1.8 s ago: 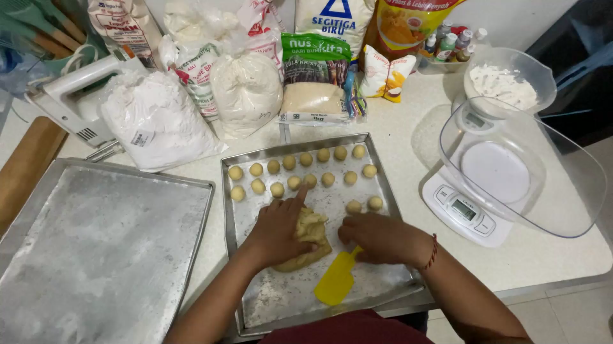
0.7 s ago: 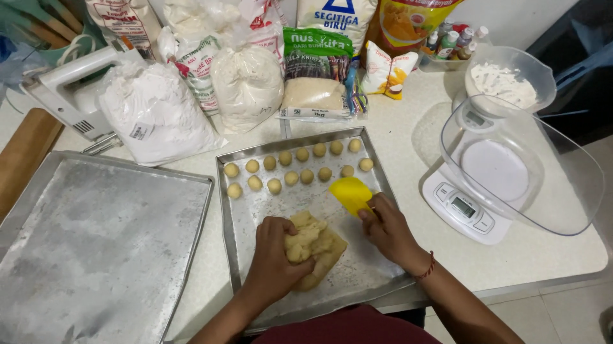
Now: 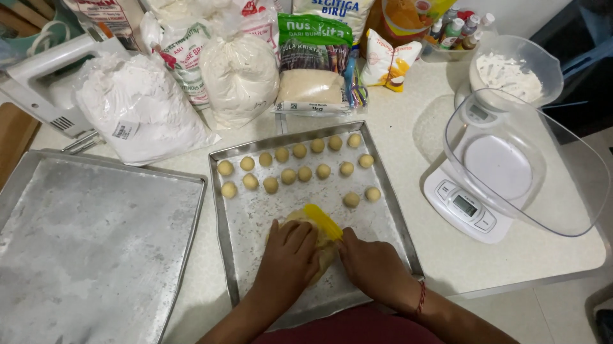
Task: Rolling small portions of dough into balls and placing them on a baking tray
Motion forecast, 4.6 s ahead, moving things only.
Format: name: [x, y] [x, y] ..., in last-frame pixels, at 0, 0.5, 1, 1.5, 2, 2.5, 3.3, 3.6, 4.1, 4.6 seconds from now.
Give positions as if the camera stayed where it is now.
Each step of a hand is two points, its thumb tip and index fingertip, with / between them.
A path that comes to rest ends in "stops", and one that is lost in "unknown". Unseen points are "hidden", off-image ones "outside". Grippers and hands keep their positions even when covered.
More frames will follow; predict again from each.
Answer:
yellow plastic spatula: [326, 225] [316, 226] [307, 223] [303, 214] [321, 205] [301, 214] [310, 223] [304, 220] [318, 214] [324, 234]
left hand: [315, 249]/[317, 235] [314, 251]/[316, 241] [312, 252]/[317, 238] [312, 255]/[316, 245] [312, 261]/[302, 225] [312, 261]/[301, 229] [309, 260]/[301, 226] [307, 264]/[307, 234] [305, 265]/[314, 223] [324, 260]/[319, 239]
right hand: [337, 249]/[348, 245] [337, 254]/[338, 244] [328, 250]/[322, 228] [323, 241]/[319, 225] [335, 219]/[352, 230] [319, 242]/[319, 228] [338, 253]/[328, 230] [329, 245]/[324, 229] [330, 226]/[343, 240] [342, 261]/[343, 249]

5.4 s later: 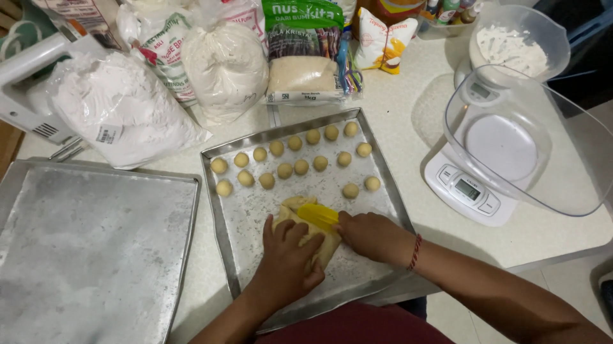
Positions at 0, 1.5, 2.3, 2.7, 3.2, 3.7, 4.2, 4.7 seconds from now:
yellow plastic spatula: [322, 216] [286, 204] [293, 209] [286, 205] [309, 221] [300, 212] [314, 221] [314, 222]
left hand: [316, 265]/[321, 238] [323, 265]/[296, 219] [315, 257]/[290, 226] [315, 262]/[296, 231] [311, 264]/[303, 224] [309, 266]/[304, 231] stops
right hand: [335, 233]/[346, 229] [307, 226]/[308, 218] [316, 231]/[312, 225] [307, 230]/[306, 221] [337, 245]/[326, 228] [322, 236]/[314, 218] [340, 250]/[334, 236] [341, 249]/[330, 232]

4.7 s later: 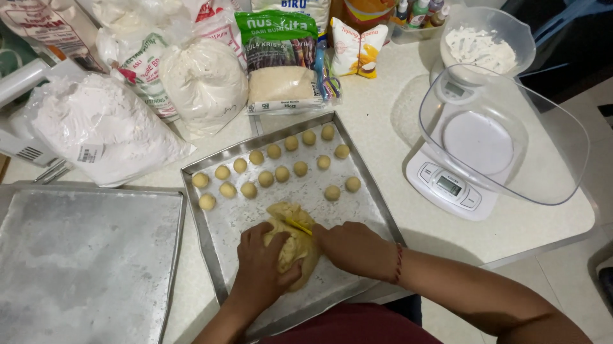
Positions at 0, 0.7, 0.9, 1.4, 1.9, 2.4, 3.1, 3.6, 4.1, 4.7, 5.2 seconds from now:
yellow plastic spatula: [300, 226] [297, 230] [309, 229] [337, 252] [298, 201] [299, 188] [306, 196] [337, 201] [293, 232] [282, 229] [267, 226]
large lump of dough: [295, 252] [297, 253] [295, 252] [298, 253] [296, 250] [295, 252] [293, 251] [289, 254] [292, 261] [291, 261] [288, 267]
tapered strip of dough: hidden hidden hidden [301, 219] [300, 221] [302, 215] [299, 216] [326, 215] [332, 215] stops
left hand: [299, 266]/[288, 237] [299, 272]/[293, 238] [301, 266]/[289, 235] [302, 265]/[286, 236] [305, 263]/[272, 222] [303, 265]/[273, 221] [304, 266]/[266, 215] [301, 265]/[260, 213] [290, 252]/[289, 246] [288, 250]/[289, 251] [286, 252]/[285, 252]
right hand: [327, 251]/[316, 235] [322, 250]/[315, 241] [334, 249]/[327, 240] [373, 269]/[368, 269] [303, 218]/[303, 204] [305, 211]/[318, 212] [314, 218]/[327, 215] [339, 221]/[343, 195] [311, 251]/[312, 239] [311, 245]/[307, 239] [291, 243]/[287, 231]

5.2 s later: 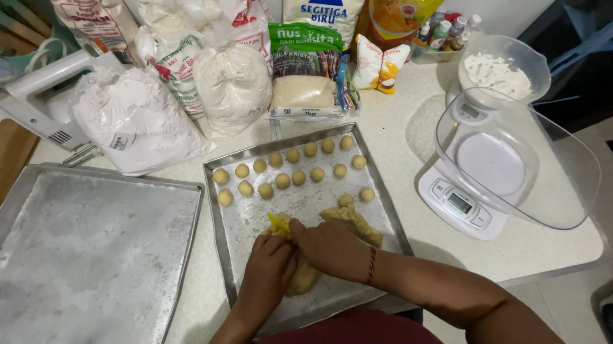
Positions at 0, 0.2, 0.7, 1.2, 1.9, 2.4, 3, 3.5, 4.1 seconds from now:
yellow plastic spatula: [281, 226] [273, 225] [267, 217] [285, 224] [276, 228] [289, 224] [295, 234] [287, 230] [299, 233]
large lump of dough: [300, 268] [300, 269] [304, 261] [297, 260] [289, 260] [297, 254] [292, 252] [283, 248] [285, 251]
left hand: [299, 252]/[298, 252] [299, 255]/[295, 255] [311, 269]/[297, 244] [306, 264]/[292, 240] [300, 271]/[295, 250] [305, 267]/[293, 245] [302, 269]/[300, 251] [301, 271]/[301, 251] [308, 271]/[299, 256]
right hand: [302, 245]/[299, 232] [293, 244]/[292, 232] [285, 231]/[287, 226] [311, 245]/[302, 233] [292, 260]/[291, 245] [304, 236]/[309, 232] [325, 264]/[312, 245] [307, 259]/[302, 243] [326, 253]/[321, 246]

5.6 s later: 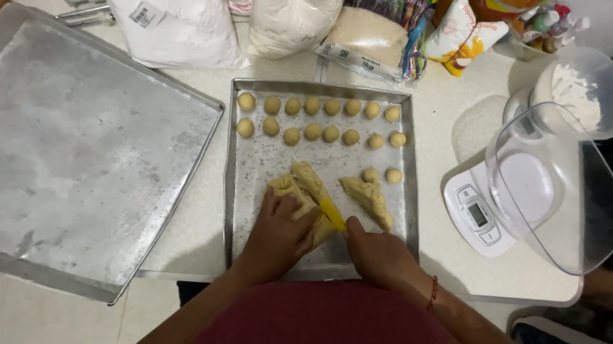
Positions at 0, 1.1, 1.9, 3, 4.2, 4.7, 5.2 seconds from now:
yellow plastic spatula: [332, 214] [337, 219] [348, 232] [323, 201] [400, 191] [455, 187] [436, 185]
large lump of dough: [301, 205] [302, 206] [303, 207] [301, 214] [200, 190] [122, 165] [122, 169]
long strip of dough: [310, 183] [310, 183] [310, 183] [310, 183] [310, 183] [310, 183] [323, 186]
left hand: [311, 230]/[317, 210] [316, 227]/[313, 215] [313, 223]/[312, 212] [311, 235]/[312, 201] [189, 189]/[125, 141] [90, 158]/[59, 145] [297, 187]/[315, 160]
right hand: [349, 248]/[355, 241] [353, 246]/[356, 237] [376, 265]/[366, 252] [345, 227]/[339, 214] [400, 194]/[391, 190] [454, 189]/[445, 199] [427, 191]/[432, 180]

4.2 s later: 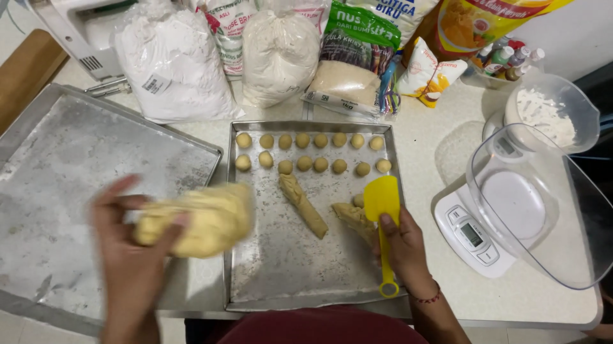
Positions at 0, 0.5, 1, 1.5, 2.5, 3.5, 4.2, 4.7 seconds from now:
yellow plastic spatula: [384, 212] [431, 204] [415, 204] [406, 212] [371, 192] [337, 200] [319, 195] [338, 219]
large lump of dough: [196, 223] [131, 206] stops
tapered strip of dough: [355, 220] [355, 220] [355, 220] [360, 221] [311, 213] [316, 205] stops
long strip of dough: [303, 204] [303, 204] [312, 214] [324, 229] [317, 260] [310, 260] stops
left hand: [184, 220]/[131, 182] [103, 201]/[78, 192] [285, 214]/[300, 189] [303, 239]/[311, 226] [310, 271]/[311, 247] [314, 215]/[314, 202] [310, 217]/[312, 206] [311, 216]/[307, 204]
right hand: [384, 215]/[376, 212] [429, 205]/[425, 216] [407, 210]/[411, 200] [400, 222]/[397, 220] [362, 205]/[381, 198] [345, 221]/[345, 213] [333, 219]/[326, 210] [352, 241]/[347, 233]

